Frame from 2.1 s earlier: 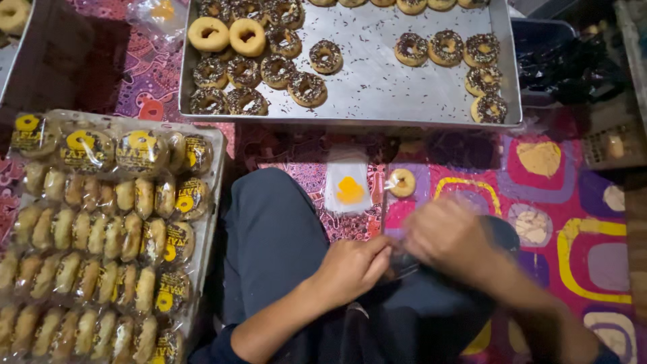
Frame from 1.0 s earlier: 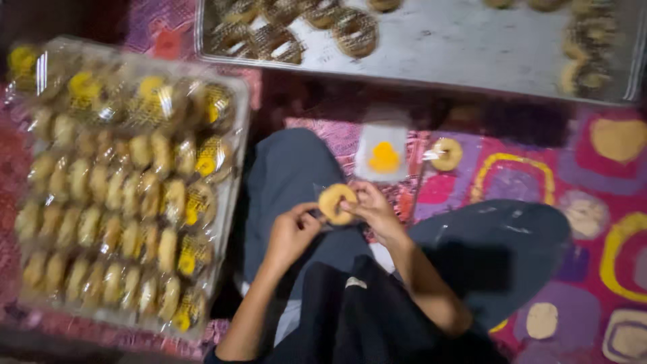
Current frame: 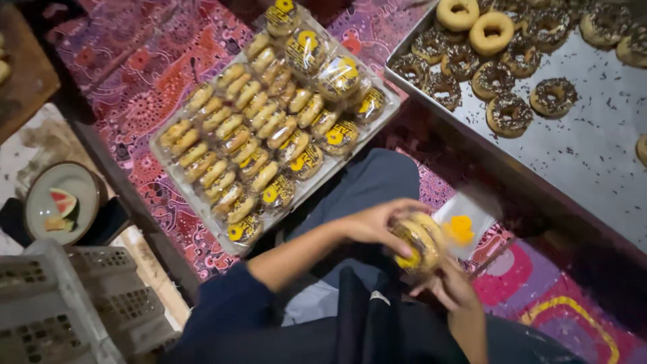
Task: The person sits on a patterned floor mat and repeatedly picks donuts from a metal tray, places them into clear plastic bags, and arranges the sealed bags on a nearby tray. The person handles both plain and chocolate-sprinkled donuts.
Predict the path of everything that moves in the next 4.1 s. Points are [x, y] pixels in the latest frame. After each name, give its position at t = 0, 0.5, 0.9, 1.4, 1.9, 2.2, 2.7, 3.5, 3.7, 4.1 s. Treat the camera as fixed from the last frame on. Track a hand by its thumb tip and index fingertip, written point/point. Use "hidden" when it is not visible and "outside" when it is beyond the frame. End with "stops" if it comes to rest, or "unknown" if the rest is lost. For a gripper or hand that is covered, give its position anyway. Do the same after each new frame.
donut in a clear bag with yellow label: [412, 249] [234, 65] [256, 59] hidden hidden hidden hidden hidden hidden hidden
donut in a clear bag with yellow label: [421, 241] [241, 58] [260, 54] [282, 51] stops
chocolate-sprinkled donut: [508, 115] [508, 115] [508, 115] [508, 115] [508, 115] [508, 115] [520, 140] [534, 261] [527, 304] outside
clear plastic bag with yellow label: hidden hidden hidden hidden [470, 229] [475, 215] [446, 157] [538, 257] [538, 300] outside
left hand: [405, 251]/[427, 207] [240, 47]/[218, 71] [260, 45]/[224, 73] [314, 60]/[271, 40] [449, 231]/[462, 191] [471, 193]/[449, 172] [427, 137]/[449, 141] [534, 243]/[538, 236] [546, 280]/[557, 286] [527, 359]/[535, 361]
right hand: [444, 251]/[419, 247] [457, 245]/[438, 235] [461, 243]/[441, 234] [503, 258]/[493, 246] [463, 199]/[465, 202] [484, 212]/[486, 196] [504, 155]/[584, 109] [577, 283]/[590, 267] [580, 308]/[585, 291] [549, 345]/[556, 327]

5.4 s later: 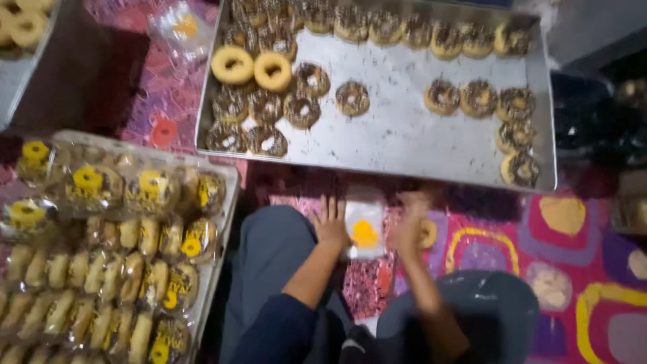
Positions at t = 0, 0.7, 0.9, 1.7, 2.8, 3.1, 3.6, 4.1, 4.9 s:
chocolate-sprinkled donut: [426, 234] [426, 234] [426, 234] [426, 234] [426, 234] [426, 234] [426, 234] [426, 234] [309, 308]
clear plastic bag with yellow label: [426, 234] [426, 234] [426, 234] [426, 234] [426, 234] [426, 234] [426, 234] [426, 234] [309, 308]
chocolate-sprinkled donut: [352, 98] [352, 98] [352, 98] [375, 213] [392, 344] [375, 326] [348, 297] [349, 259] [315, 293]
clear plastic bag with yellow label: [364, 229] [308, 207] [273, 206] [364, 214] [391, 342] [413, 363] [347, 295] [349, 260] [314, 295]
left hand: [357, 240]/[341, 196] [281, 193]/[305, 190] [249, 193]/[270, 182] [368, 213]/[354, 191] [397, 319]/[398, 317] [408, 363]/[416, 354] [325, 286]/[328, 276] [330, 277]/[328, 262] [307, 326]/[301, 273]
right hand: [396, 208]/[408, 194] [335, 265]/[321, 237] [333, 137]/[363, 77] [390, 259]/[446, 217] [420, 326]/[419, 310] [481, 291]/[493, 239] [371, 263]/[358, 260] [370, 261]/[369, 250] [341, 299]/[321, 284]

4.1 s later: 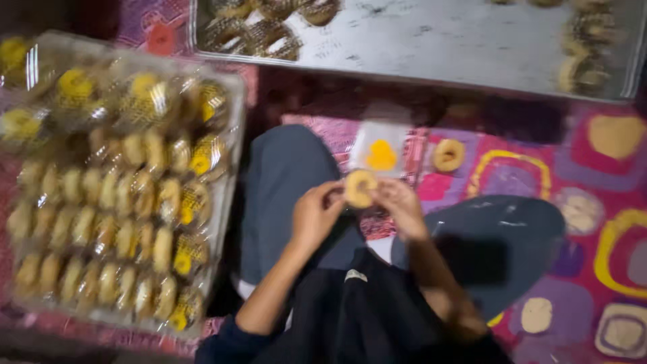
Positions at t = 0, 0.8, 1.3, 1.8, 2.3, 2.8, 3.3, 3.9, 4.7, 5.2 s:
chocolate-sprinkled donut: [448, 155] [316, 229] [62, 169] [53, 156] hidden hidden hidden hidden hidden hidden
clear plastic bag with yellow label: [448, 155] [316, 229] [62, 169] [53, 156] hidden hidden hidden hidden hidden hidden
chocolate-sprinkled donut: [360, 188] [323, 216] [61, 160] [51, 149] [72, 157] stops
clear plastic bag with yellow label: [360, 188] [324, 214] [62, 159] [51, 149] [72, 157] stops
chocolate-sprinkled donut: [317, 7] [317, 7] [317, 7] [317, 7] [317, 7] [317, 7] [317, 7] [340, 137] [414, 201] [414, 253]
clear plastic bag with yellow label: hidden hidden hidden hidden hidden [371, 164] [265, 119] [330, 130] [411, 200] [416, 246]
left hand: [340, 203]/[338, 188] [315, 241]/[311, 190] [30, 160]/[71, 155] [26, 147]/[34, 167] [229, 143]/[213, 133] [355, 167]/[348, 128] [238, 104]/[260, 92] [291, 112]/[322, 101] [410, 180]/[419, 167] [403, 242]/[411, 235]
right hand: [382, 190]/[382, 179] [350, 222]/[330, 208] [340, 195]/[324, 192] [331, 199]/[317, 196] [404, 162]/[405, 149] [353, 144]/[354, 140] [338, 92]/[341, 83] [353, 167]/[405, 98] [446, 178]/[438, 174] [486, 183]/[501, 163]

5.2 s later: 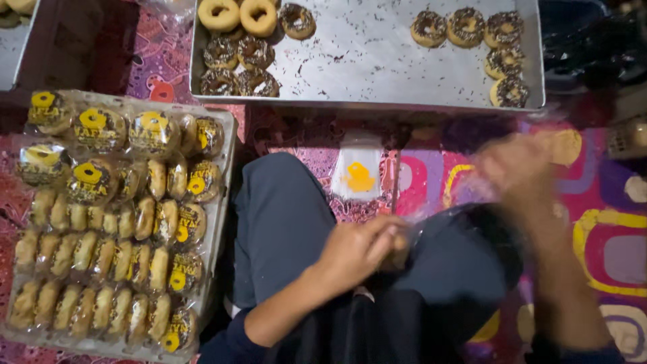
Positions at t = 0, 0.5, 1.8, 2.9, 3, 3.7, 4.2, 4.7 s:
chocolate-sprinkled donut: [396, 248] [366, 243] [419, 176] stops
clear plastic bag with yellow label: [398, 243] [367, 243] [419, 176] stops
chocolate-sprinkled donut: [257, 85] [257, 85] [257, 85] [319, 124] [318, 130] [397, 224] [354, 200] [312, 176]
clear plastic bag with yellow label: hidden hidden [366, 185] [266, 126] [299, 127] [396, 216] [354, 196] [313, 176]
left hand: [386, 239]/[394, 234] [357, 201]/[368, 200] [352, 192]/[341, 153] [234, 127]/[249, 110] [256, 130]/[270, 114] [391, 189]/[404, 184] [419, 275]/[432, 268] [299, 201]/[293, 199]
right hand: [453, 182]/[463, 164] [392, 219]/[372, 211] [345, 166]/[350, 167] [336, 146]/[385, 80] [344, 162]/[391, 107] [424, 192]/[420, 174] [420, 274]/[414, 250] [339, 197]/[337, 190]

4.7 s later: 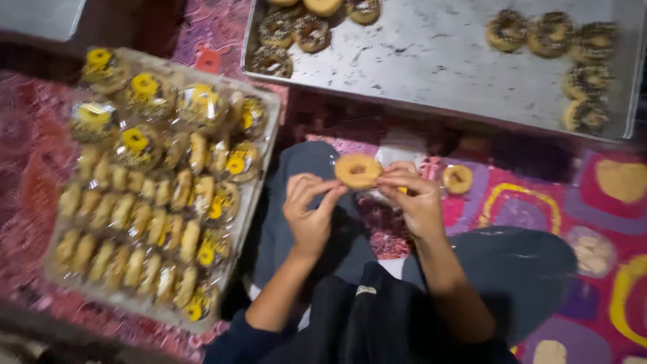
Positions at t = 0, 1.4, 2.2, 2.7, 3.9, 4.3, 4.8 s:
chocolate-sprinkled donut: [457, 179] [190, 190] [184, 150] hidden hidden hidden hidden
clear plastic bag with yellow label: [457, 179] [190, 190] [184, 150] hidden hidden hidden hidden
chocolate-sprinkled donut: [358, 171] [189, 187] [176, 151] [208, 160] stops
clear plastic bag with yellow label: [358, 171] [181, 195] [175, 153] [208, 160] stops
chocolate-sprinkled donut: [585, 116] [585, 116] [585, 116] [585, 116] [585, 116] [620, 120] [419, 31]
chocolate-sprinkled donut: [587, 83] [587, 83] [587, 83] [587, 83] [587, 83] [587, 83] [619, 65]
clear plastic bag with yellow label: hidden hidden hidden [397, 174] [426, 159] [384, 170] [401, 155]
left hand: [340, 195]/[333, 192] [184, 191]/[190, 183] [173, 148]/[161, 161] [151, 144]/[143, 154] [407, 151]/[396, 148] [366, 149]/[380, 150] [382, 139]/[405, 137]
right hand: [381, 194]/[380, 186] [383, 210]/[366, 207] [382, 207]/[367, 202] [384, 207]/[372, 201] [429, 186]/[430, 154] [633, 104]/outside [584, 87]/outside

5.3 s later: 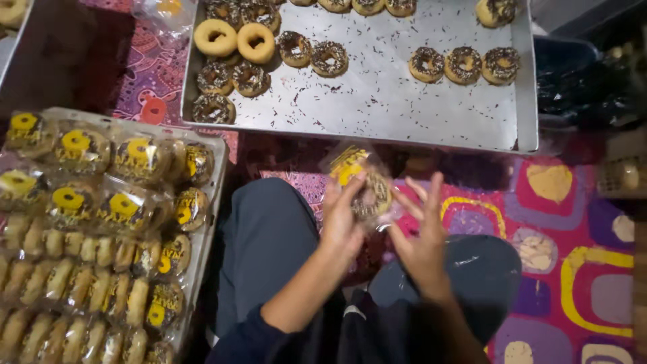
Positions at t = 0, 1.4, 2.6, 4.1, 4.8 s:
chocolate-sprinkled donut: [329, 59] [329, 59] [329, 59] [378, 176] [401, 280]
chocolate-sprinkled donut: [370, 195] [329, 259] [410, 198] stops
clear plastic bag with yellow label: [360, 182] [328, 254] [410, 198] stops
clear plastic bag with yellow label: hidden hidden [357, 213] [378, 181] [402, 275]
left hand: [360, 176]/[356, 163] [310, 236]/[310, 231] [346, 207]/[337, 171] [376, 178]/[350, 167] [401, 277]/[410, 273]
right hand: [388, 211]/[441, 168] [354, 223]/[344, 221] [352, 198]/[355, 198] [407, 201]/[418, 181] [423, 246]/[417, 223]

